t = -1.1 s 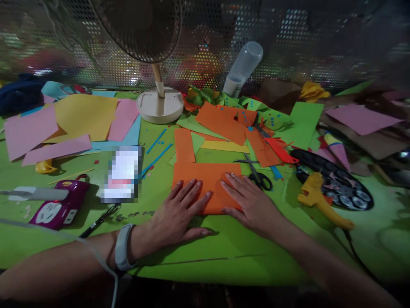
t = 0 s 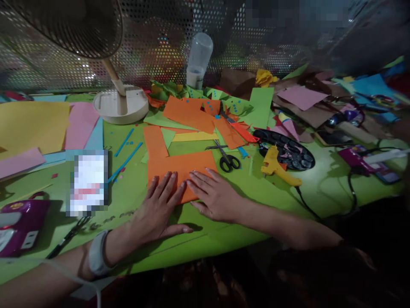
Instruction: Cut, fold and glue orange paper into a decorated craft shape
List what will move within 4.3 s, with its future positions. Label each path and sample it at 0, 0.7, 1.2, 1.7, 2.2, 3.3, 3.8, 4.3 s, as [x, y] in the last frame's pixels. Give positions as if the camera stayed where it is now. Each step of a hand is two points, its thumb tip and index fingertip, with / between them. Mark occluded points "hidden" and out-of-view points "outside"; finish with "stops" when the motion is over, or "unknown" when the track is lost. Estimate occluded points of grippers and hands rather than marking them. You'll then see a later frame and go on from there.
orange paper sheet: [182, 175] [183, 176] [183, 182] [186, 190] [185, 182] [175, 181] [174, 179] [171, 175]
left hand: [189, 231]/[186, 184] [195, 243]/[195, 189] [181, 259]/[177, 197] [175, 213]/[166, 198] [198, 205]/[186, 212] [150, 207]/[127, 209] [141, 189]/[131, 176] [148, 186]/[140, 166]
right hand: [191, 205]/[187, 181] [208, 231]/[202, 186] [213, 227]/[205, 186] [213, 201]/[217, 193] [193, 199]/[206, 199] [204, 190]/[219, 191] [210, 184]/[223, 189] [209, 185]/[221, 189]

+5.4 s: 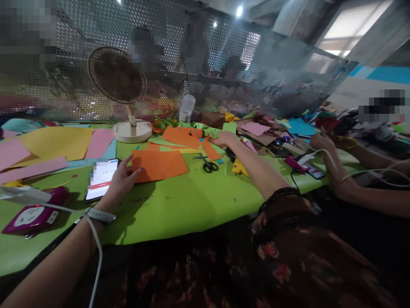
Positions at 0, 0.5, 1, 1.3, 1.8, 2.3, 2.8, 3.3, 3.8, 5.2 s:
red-orange utility knife: [217, 142] [213, 157] [203, 158] [203, 165] [209, 173] [211, 176] [210, 175] [207, 174] [203, 172] [205, 172]
thin blue paper strip: hidden hidden [201, 173] [207, 184] [207, 187] [210, 190] [212, 191] [213, 192] [219, 189] hidden
left hand: [144, 171]/[133, 156] [143, 172]/[134, 155] [140, 172]/[134, 156] [164, 181]/[162, 165] [174, 191]/[173, 174] stops
right hand: [214, 144]/[217, 140] [217, 153]/[217, 152] [204, 167]/[204, 165] [199, 169]/[202, 169] [206, 170]/[205, 170] [211, 172]/[208, 172] [210, 173]/[207, 173] [208, 181]/[205, 174] [202, 175]/[198, 168] [206, 175]/[203, 169]

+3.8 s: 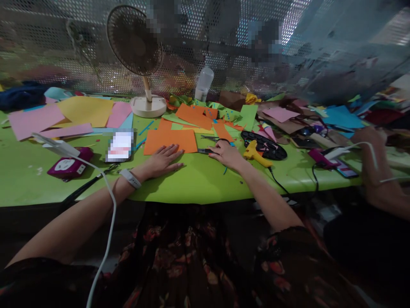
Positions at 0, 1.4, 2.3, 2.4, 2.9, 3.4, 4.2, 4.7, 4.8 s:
orange paper sheet: [170, 141] hidden [179, 141] stops
red-orange utility knife: [211, 151] [213, 152] [206, 154] [206, 153] [204, 153] [201, 154] [197, 154] [191, 155] [187, 155]
right hand: [210, 154]/[207, 148] [214, 155]/[213, 149] [208, 157]/[206, 152] [208, 157]/[206, 152] [206, 157]/[204, 150] [202, 157]/[201, 152] [196, 157]/[194, 153] [192, 158]/[191, 153] [190, 158]/[188, 152]

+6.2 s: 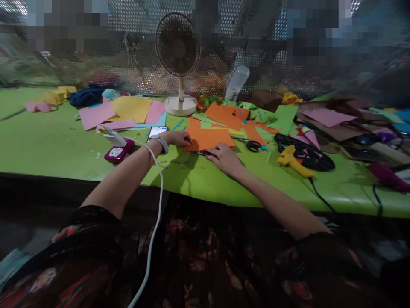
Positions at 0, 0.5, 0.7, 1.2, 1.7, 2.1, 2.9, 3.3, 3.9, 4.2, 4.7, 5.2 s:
orange paper sheet: [209, 139] [209, 140] [207, 141] [208, 138] [207, 138] [210, 136] [210, 145] [211, 148] [215, 150] [215, 149] [212, 145] [212, 143]
red-orange utility knife: [207, 153] [200, 159] [211, 155] [244, 136] [251, 140] stops
thin blue paper strip: hidden hidden [223, 178] hidden hidden hidden hidden [243, 151] stops
left hand: [188, 145]/[191, 145] [188, 144]/[191, 145] [190, 144]/[191, 144] [201, 153]/[199, 139] [201, 153]/[200, 139] [201, 148]/[204, 134] [203, 158]/[212, 156] [203, 160]/[210, 160] [209, 157]/[203, 161] [211, 152]/[202, 157] stops
right hand: [208, 157]/[207, 152] [203, 162]/[201, 157] [215, 158]/[211, 152] [244, 138]/[244, 135] [231, 146]/[226, 146] [231, 142]/[227, 143] [229, 160]/[225, 159] [250, 151]/[245, 149] [229, 155]/[231, 161] [230, 152]/[230, 148] [215, 175]/[214, 157] [217, 173]/[216, 155]

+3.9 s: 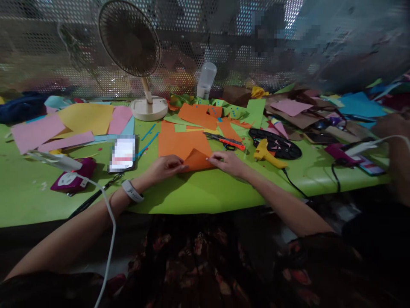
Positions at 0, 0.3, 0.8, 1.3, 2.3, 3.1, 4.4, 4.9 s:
orange paper sheet: [192, 157] [192, 155] [189, 152] [188, 148] [189, 150] [188, 146] stops
left hand: [187, 166]/[182, 171] [188, 159]/[180, 166] [189, 157]/[181, 164] [187, 156]/[180, 162] [187, 155]/[179, 161] [199, 180]/[198, 157] stops
right hand: [207, 160]/[210, 165] [208, 156]/[208, 152] [196, 184]/[192, 163] [197, 183]/[195, 162] stops

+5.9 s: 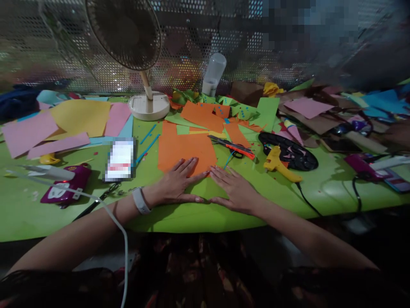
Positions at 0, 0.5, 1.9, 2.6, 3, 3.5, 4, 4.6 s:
orange paper sheet: [188, 156] [189, 160] [189, 155] [192, 160] [191, 170] [190, 170] [193, 169] [183, 136]
left hand: [200, 202]/[207, 172] [175, 204]/[183, 173] [166, 199]/[173, 172] [167, 194]/[172, 167] [171, 190]/[173, 165] [175, 185]/[173, 163] [169, 176]/[163, 160] [178, 160]/[178, 152]
right hand: [210, 201]/[208, 173] [221, 199]/[219, 171] [217, 168]/[220, 160] [209, 171]/[210, 163] [206, 175]/[210, 173] [204, 174]/[204, 161] [205, 170]/[205, 157] [208, 160]/[215, 133]

